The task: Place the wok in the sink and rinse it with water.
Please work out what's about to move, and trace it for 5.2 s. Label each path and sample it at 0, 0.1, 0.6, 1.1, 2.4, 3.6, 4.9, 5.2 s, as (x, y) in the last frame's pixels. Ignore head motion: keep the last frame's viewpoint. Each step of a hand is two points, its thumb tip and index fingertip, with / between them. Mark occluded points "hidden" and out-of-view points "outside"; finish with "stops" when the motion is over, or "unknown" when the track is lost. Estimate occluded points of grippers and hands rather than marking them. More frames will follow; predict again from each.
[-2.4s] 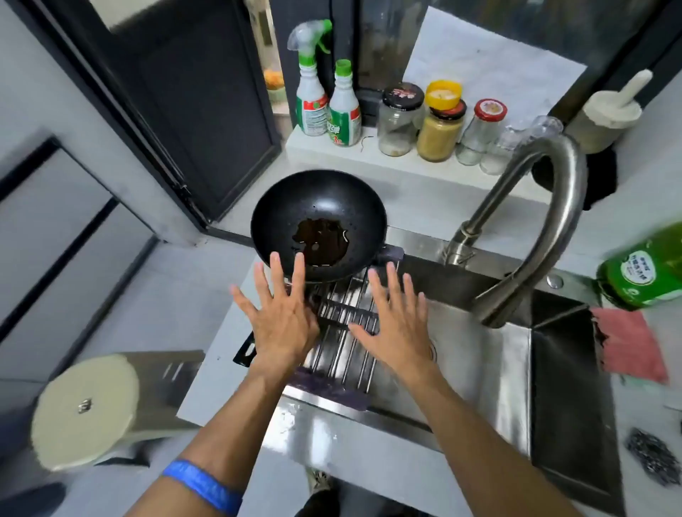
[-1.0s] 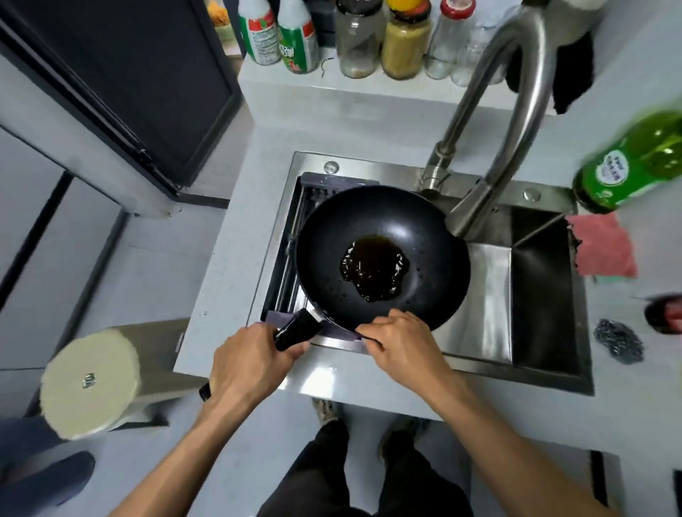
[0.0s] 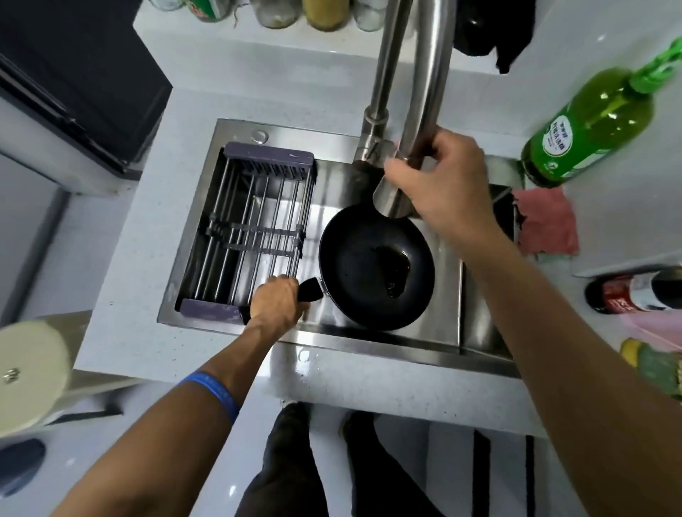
black wok: (376, 267) (375, 266) (379, 267) (370, 249) (372, 266) stops
steel gooseneck faucet with pull-out spray head: (396, 190) (407, 191) (475, 179) (474, 185) (465, 204) (431, 197) (417, 225) (405, 215)
left hand: (307, 301)/(287, 290) (301, 299)/(289, 283) (311, 285)/(309, 264) (376, 149)/(375, 141) (277, 313)/(283, 294) (283, 311)/(283, 306) (275, 324)/(281, 312) (275, 320)/(281, 309)
right hand: (387, 163)/(396, 166) (405, 163)/(411, 164) (465, 170)/(464, 164) (461, 170)/(454, 171) (447, 189)/(458, 209) (409, 185)/(414, 203) (398, 217)/(401, 227) (392, 207)/(395, 214)

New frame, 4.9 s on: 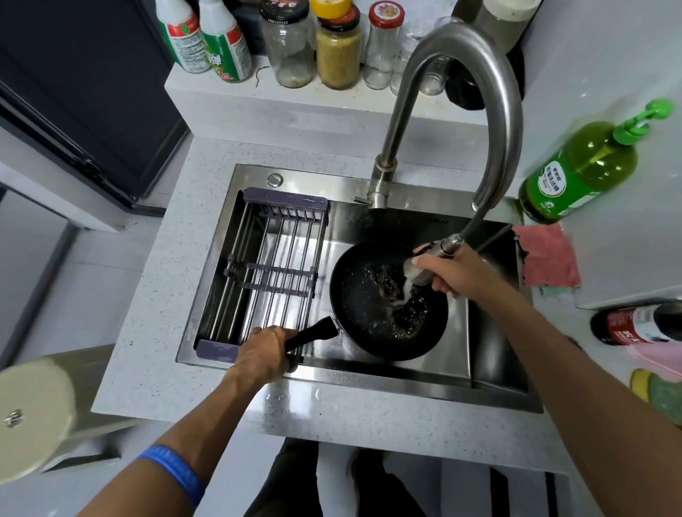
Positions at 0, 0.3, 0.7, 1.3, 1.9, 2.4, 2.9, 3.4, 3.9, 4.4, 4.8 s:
steel gooseneck faucet with pull-out spray head: (428, 262) (416, 252) (417, 222) (461, 244) (419, 262) (429, 251) (397, 240) (393, 241) (399, 239) (404, 233) (411, 239)
right hand: (412, 257)/(415, 266) (406, 247)/(408, 253) (402, 224)/(404, 217) (450, 250)/(462, 262) (407, 256)/(417, 275) (413, 249)/(421, 267) (386, 237)/(385, 250) (384, 236)/(382, 248) (389, 235)/(391, 227) (393, 234)/(395, 232) (401, 239)/(402, 242)

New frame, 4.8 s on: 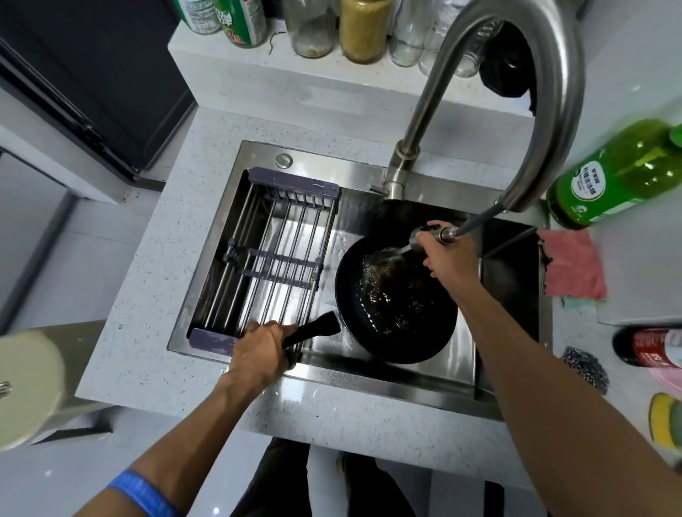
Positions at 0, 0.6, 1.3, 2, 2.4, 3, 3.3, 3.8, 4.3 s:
steel gooseneck faucet with pull-out spray head: (429, 238) (449, 246) (466, 273) (434, 305) (436, 292) (424, 263) (418, 260) (428, 241) (437, 276)
left hand: (293, 347)/(295, 334) (294, 347)/(296, 334) (293, 351)/(299, 333) (294, 350)/(300, 327) (294, 349)/(301, 329) (303, 337)/(307, 318) (331, 307)/(318, 293) (311, 328)/(315, 310) (303, 337)/(308, 314)
right hand: (418, 237)/(419, 239) (436, 248)/(442, 260) (455, 275)/(462, 289) (416, 297)/(429, 309) (415, 285)/(422, 299) (416, 261)/(419, 278) (407, 258)/(407, 259) (418, 244)/(419, 241) (423, 274)/(429, 279)

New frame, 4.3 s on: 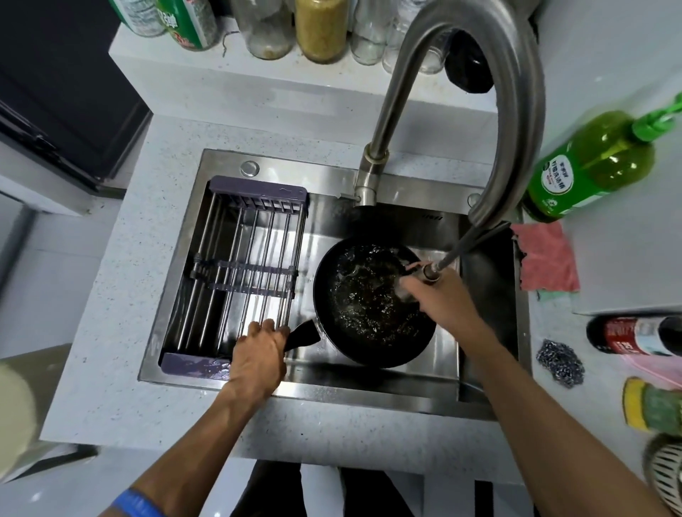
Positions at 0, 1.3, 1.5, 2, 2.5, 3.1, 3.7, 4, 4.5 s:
black wok: (374, 303) (377, 303) (376, 304) (376, 301) (420, 323) (451, 340) (402, 292) (394, 309) (386, 306)
steel gooseneck faucet with pull-out spray head: (413, 282) (436, 238) (435, 238) (437, 239) (437, 239) (437, 239) (437, 239) (417, 248) (406, 238)
left hand: (282, 353)/(286, 329) (286, 350)/(290, 331) (293, 349)/(296, 325) (321, 336)/(312, 318) (354, 372)/(342, 357) (355, 399)/(348, 400) (340, 381)/(330, 354) (314, 372)/(306, 351) (313, 367)/(300, 350)
right hand: (399, 283)/(405, 286) (416, 226)/(449, 250) (427, 261)/(439, 250) (420, 347)/(416, 333) (492, 307)/(501, 320) (504, 263)/(519, 265) (449, 272)/(466, 235) (403, 239)/(417, 247) (402, 242)/(406, 249)

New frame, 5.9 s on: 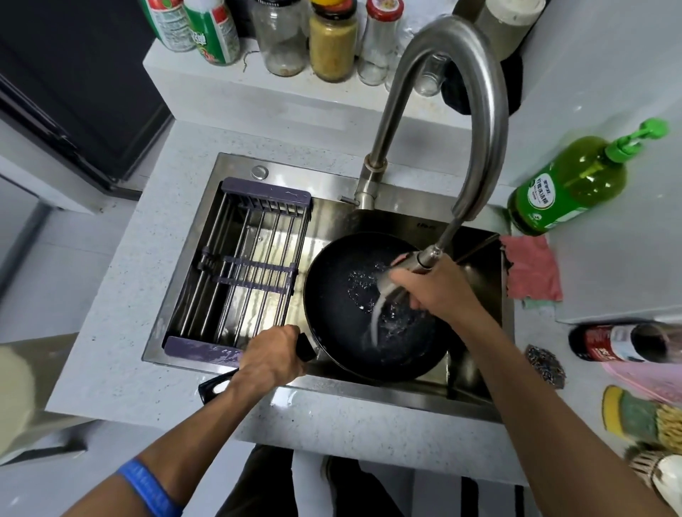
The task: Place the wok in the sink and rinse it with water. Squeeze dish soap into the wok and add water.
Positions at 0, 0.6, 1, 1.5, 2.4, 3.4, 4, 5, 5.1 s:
black wok: (379, 308) (373, 316) (374, 313) (360, 313) (403, 336) (480, 263) (545, 179) (524, 228) (483, 253)
steel gooseneck faucet with pull-out spray head: (403, 275) (441, 241) (448, 236) (448, 236) (447, 234) (278, 182) stops
left hand: (304, 364)/(296, 344) (294, 369)/(292, 348) (299, 362)/(292, 342) (290, 355)/(285, 336) (307, 389)/(312, 386) (376, 289)/(381, 264) (430, 206)/(431, 185) (412, 278)/(411, 259) (384, 305)/(385, 286)
right hand: (390, 274)/(397, 283) (420, 249)/(432, 245) (424, 273)/(426, 267) (324, 220)/(349, 205) (462, 238)/(463, 193) (594, 265)/(594, 238) (644, 120)/(620, 141) (643, 100)/(622, 113) (537, 130)/(523, 140)

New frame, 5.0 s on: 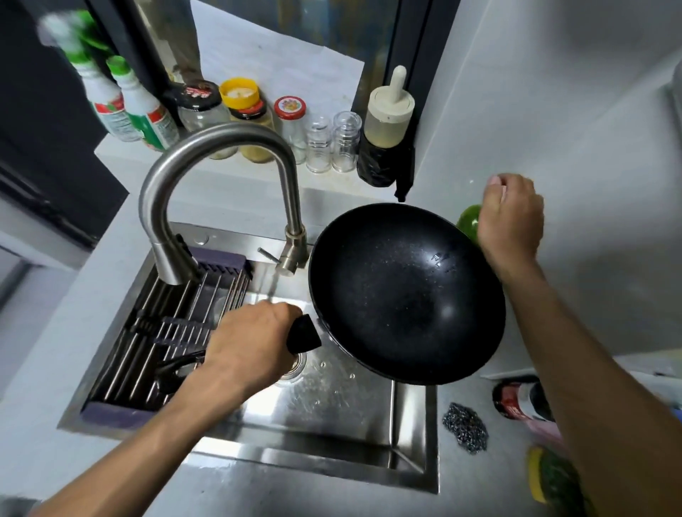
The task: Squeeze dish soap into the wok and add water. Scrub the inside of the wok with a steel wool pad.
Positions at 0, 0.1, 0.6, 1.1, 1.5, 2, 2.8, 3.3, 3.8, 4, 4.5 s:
black wok: (406, 293) (376, 316) (298, 354) (326, 359) (322, 357) stops
steel gooseneck faucet with pull-out spray head: (174, 259) (174, 259) (176, 273) (358, 286) (369, 278) (376, 275) (376, 275) (376, 275) (376, 275) (376, 275) hidden
steel wool pad: (465, 427) (465, 427) (465, 427) (465, 427) (465, 427) (465, 427) (436, 427) (389, 395) (362, 398) (330, 366) (336, 363)
left hand: (285, 346)/(289, 328) (265, 372)/(271, 353) (203, 401)/(214, 386) (223, 405)/(233, 392) (244, 401)/(247, 388) (243, 398)/(245, 382) (269, 288)/(271, 265) (250, 268)/(260, 264) (251, 271)/(255, 258) (254, 388)/(254, 356) (259, 394)/(253, 377)
right hand: (476, 187)/(472, 195) (384, 215)/(380, 221) (135, 219)/(144, 226) (342, 226)/(350, 245) (355, 220)/(364, 235) (400, 334)/(419, 320) (433, 441)/(435, 411) (386, 406)/(387, 379) (351, 406)/(358, 388) (325, 374)/(326, 362) (314, 375)/(329, 361)

